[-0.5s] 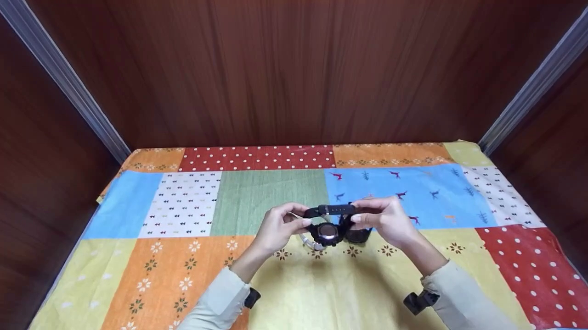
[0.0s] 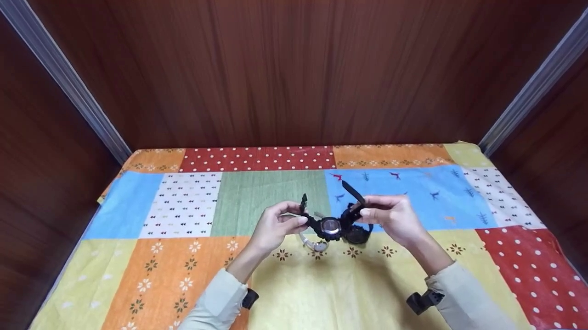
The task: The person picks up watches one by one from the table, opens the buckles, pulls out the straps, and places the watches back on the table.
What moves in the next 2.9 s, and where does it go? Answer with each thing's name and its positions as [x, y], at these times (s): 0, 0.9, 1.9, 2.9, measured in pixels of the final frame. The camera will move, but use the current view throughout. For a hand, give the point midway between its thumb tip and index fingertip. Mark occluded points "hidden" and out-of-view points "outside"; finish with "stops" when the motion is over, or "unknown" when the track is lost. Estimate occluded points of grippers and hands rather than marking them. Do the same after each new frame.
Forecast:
black digital wristwatch: [330, 226] [316, 235] [287, 250] [277, 251]
left hand: [309, 212] [299, 210] [274, 224] [268, 228]
right hand: [363, 204] [343, 207] [309, 221] [298, 227]

